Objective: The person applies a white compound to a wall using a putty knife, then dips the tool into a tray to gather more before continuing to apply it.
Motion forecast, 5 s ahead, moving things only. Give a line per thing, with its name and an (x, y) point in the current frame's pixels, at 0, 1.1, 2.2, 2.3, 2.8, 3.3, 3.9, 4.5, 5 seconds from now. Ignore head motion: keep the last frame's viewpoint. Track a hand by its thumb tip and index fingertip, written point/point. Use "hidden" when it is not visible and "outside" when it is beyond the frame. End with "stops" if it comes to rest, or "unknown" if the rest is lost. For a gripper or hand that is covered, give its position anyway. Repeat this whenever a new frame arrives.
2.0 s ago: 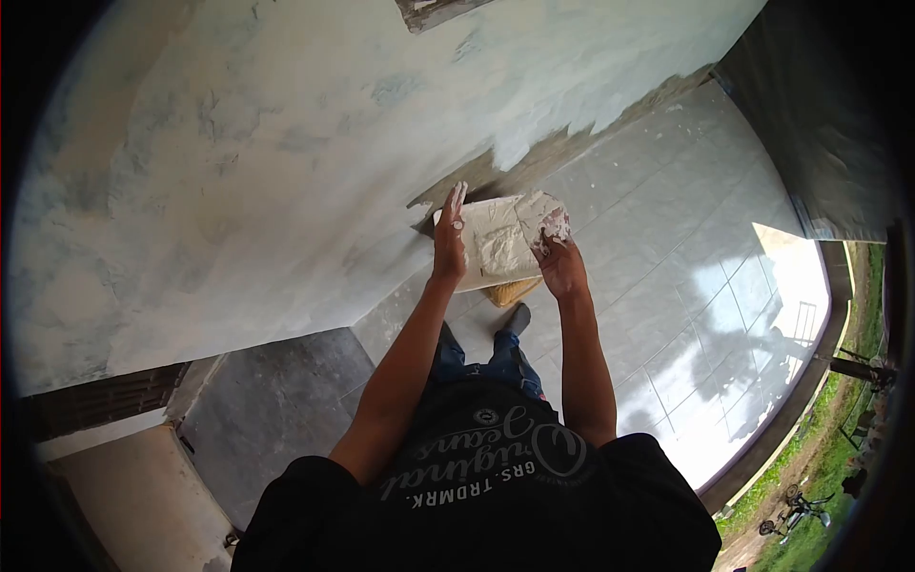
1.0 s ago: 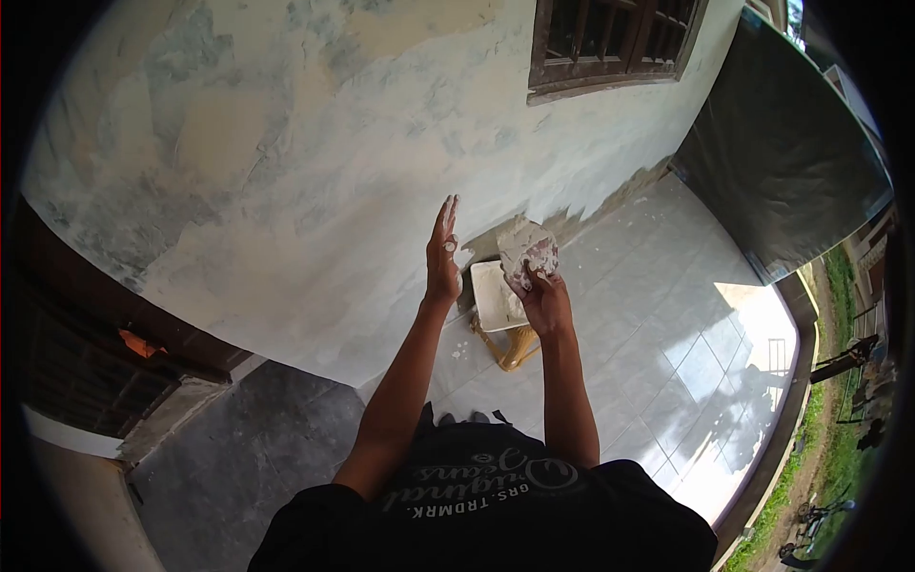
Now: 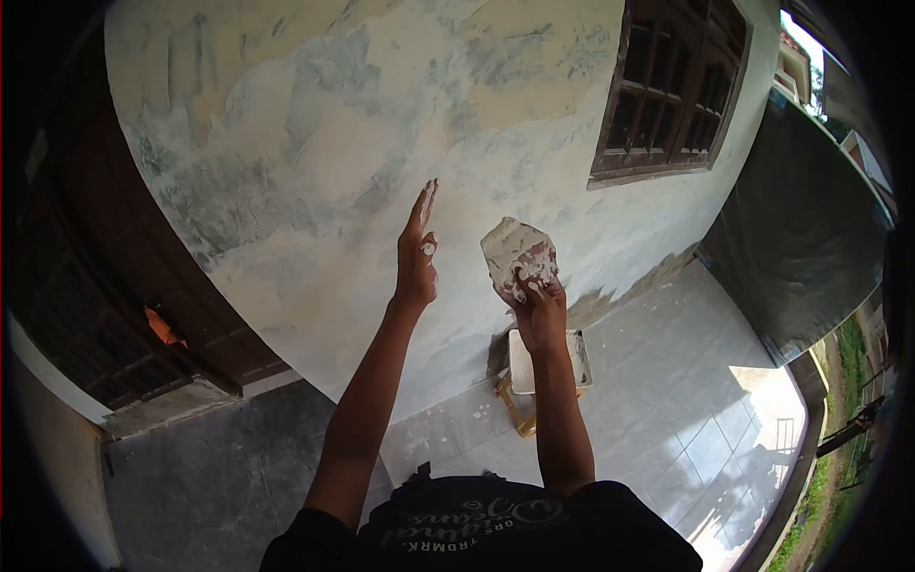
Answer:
compound-covered putty knife: (519, 257) (408, 104) (383, 114) (407, 109) (404, 109) (430, 71) (407, 96) (420, 90) (539, 11)
left hand: (432, 236)/(426, 182) (368, 77)/(380, 25) (356, 68)/(377, 23) (359, 68)/(382, 26) (365, 71)/(387, 36) (363, 65)/(386, 34) unknown
right hand: (522, 280)/(522, 257) (423, 120)/(417, 91) (406, 134)/(393, 104) (428, 127)/(414, 102) (421, 138)/(412, 105) (442, 98)/(437, 70) (428, 121)/(415, 95) (437, 116)/(427, 86) (547, 29)/(545, 14)

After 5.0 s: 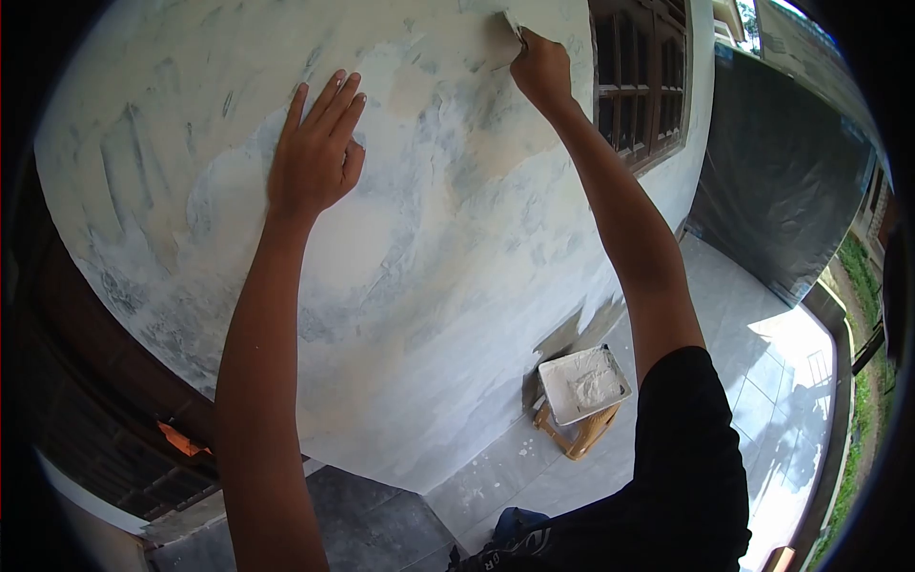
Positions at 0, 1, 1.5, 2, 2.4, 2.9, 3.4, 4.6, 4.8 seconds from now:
compound-covered putty knife: (515, 31) (473, 90) (534, 68) (458, 147) (550, 78) (432, 208) (555, 68) (531, 101) (539, 81)
right hand: (528, 50)/(521, 33) (484, 120)/(477, 95) (540, 87)/(535, 69) (479, 175)/(469, 144) (554, 98)/(549, 79) (466, 243)/(444, 202) (556, 84)/(553, 71) (539, 121)/(535, 99) (544, 107)/(541, 88)

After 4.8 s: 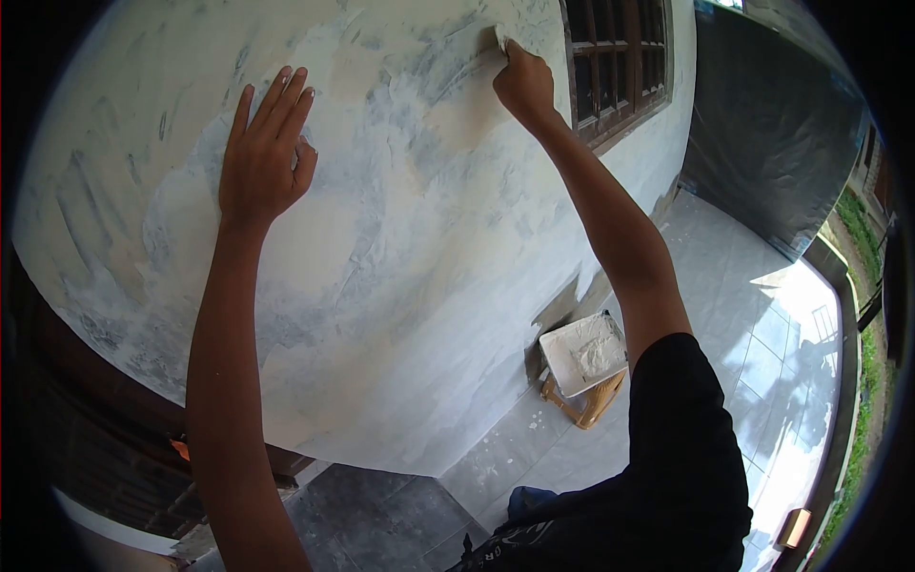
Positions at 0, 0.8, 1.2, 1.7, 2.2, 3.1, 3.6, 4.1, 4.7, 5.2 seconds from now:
compound-covered putty knife: (502, 41) (407, 188) (523, 48) (461, 180) (549, 114) (459, 61) (473, 62) (439, 156) (355, 277) (387, 137)
right hand: (510, 69)/(505, 50) (433, 222)/(420, 182) (528, 70)/(526, 45) (484, 200)/(472, 190) (554, 124)/(555, 125) (465, 96)/(468, 65) (484, 89)/(481, 60) (457, 180)/(444, 155) (390, 301)/(368, 266) (402, 173)/(398, 130)

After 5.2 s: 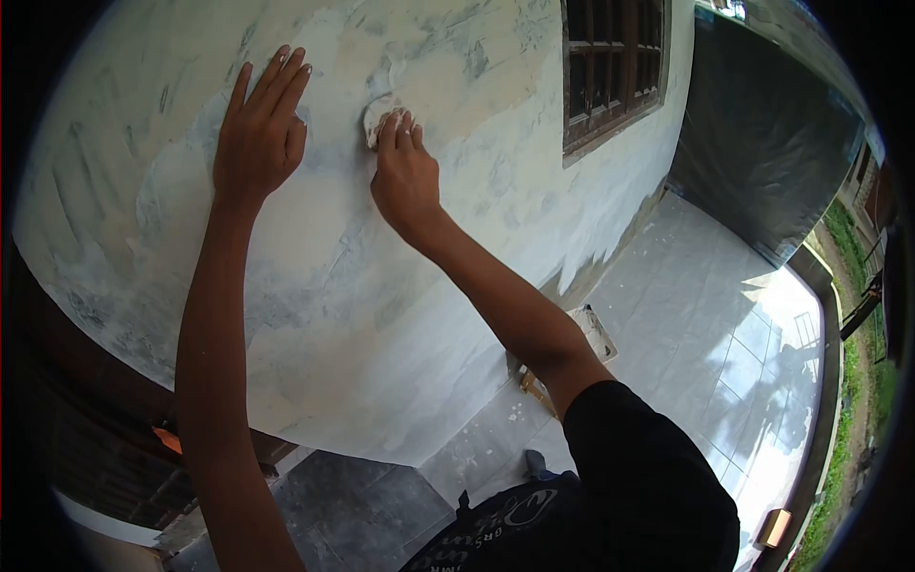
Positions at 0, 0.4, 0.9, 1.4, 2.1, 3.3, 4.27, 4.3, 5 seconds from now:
compound-covered putty knife: (383, 122) (443, 93) (373, 220) (332, 238) (430, 106) (465, 124) (486, 87) (485, 86) (453, 174)
right hand: (396, 157)/(395, 115) (452, 122)/(448, 92) (399, 239)/(379, 218) (345, 280)/(340, 236) (433, 148)/(437, 111) (468, 152)/(466, 117) (489, 123)/(488, 94) (489, 118)/(489, 89) (468, 195)/(455, 171)

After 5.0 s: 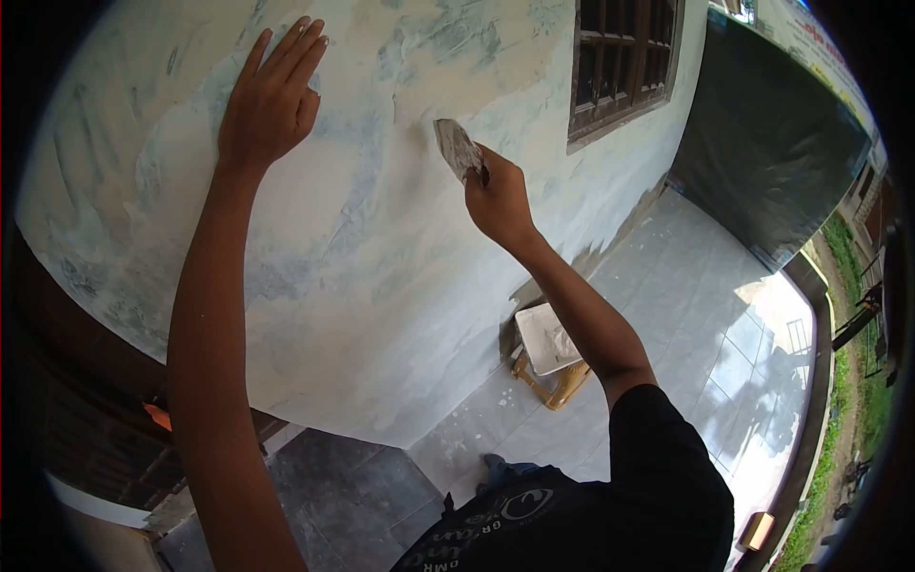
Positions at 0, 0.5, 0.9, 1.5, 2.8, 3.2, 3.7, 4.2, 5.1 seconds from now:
compound-covered putty knife: (459, 150) (375, 111) (488, 61) (399, 164) (422, 95) (486, 88) (424, 154) (524, 38) (475, 42)
left hand: (293, 82)/(321, 38) (285, 81)/(320, 30) (289, 88)/(323, 39) (317, 106)/(339, 58) (324, 95)/(341, 50) unknown
right hand: (472, 171)/(461, 147) (378, 154)/(384, 103) (486, 90)/(484, 55) (423, 193)/(408, 147) (434, 137)/(434, 89) (493, 115)/(490, 82) (439, 197)/(431, 150) (518, 60)/(521, 33) (479, 74)/(484, 40)

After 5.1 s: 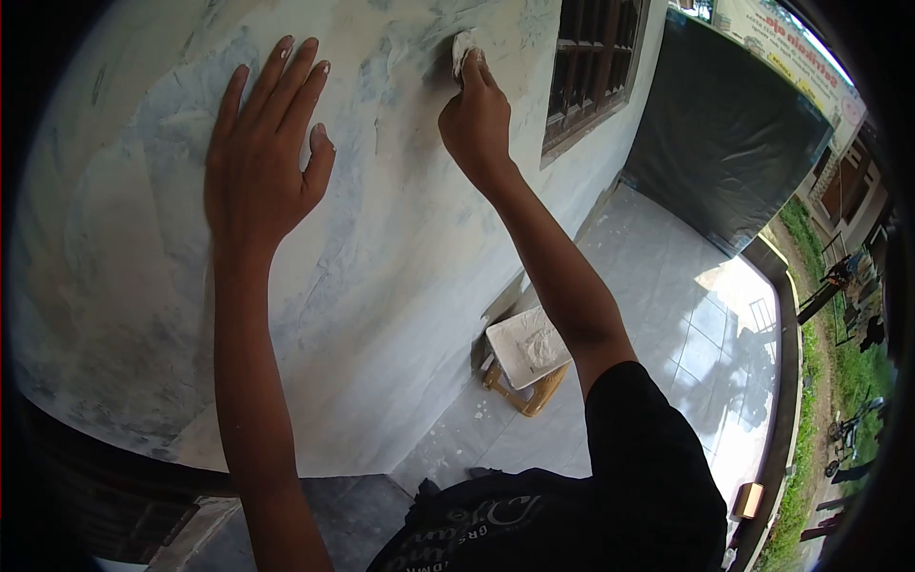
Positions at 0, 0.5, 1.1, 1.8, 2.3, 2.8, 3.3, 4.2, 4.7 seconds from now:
compound-covered putty knife: (465, 54) (480, 115) (403, 248) (422, 199) (533, 70) (418, 237) (439, 124) (420, 204) (521, 71)
left hand: (298, 125)/(324, 64) (310, 126)/(334, 68) (317, 127)/(335, 74) unknown
right hand: (468, 92)/(475, 52) (490, 147)/(488, 104) (426, 283)/(408, 237) (434, 244)/(431, 195) (531, 92)/(537, 63) (445, 264)/(429, 219) (453, 165)/(449, 118) (436, 245)/(429, 197) (520, 94)/(522, 66)

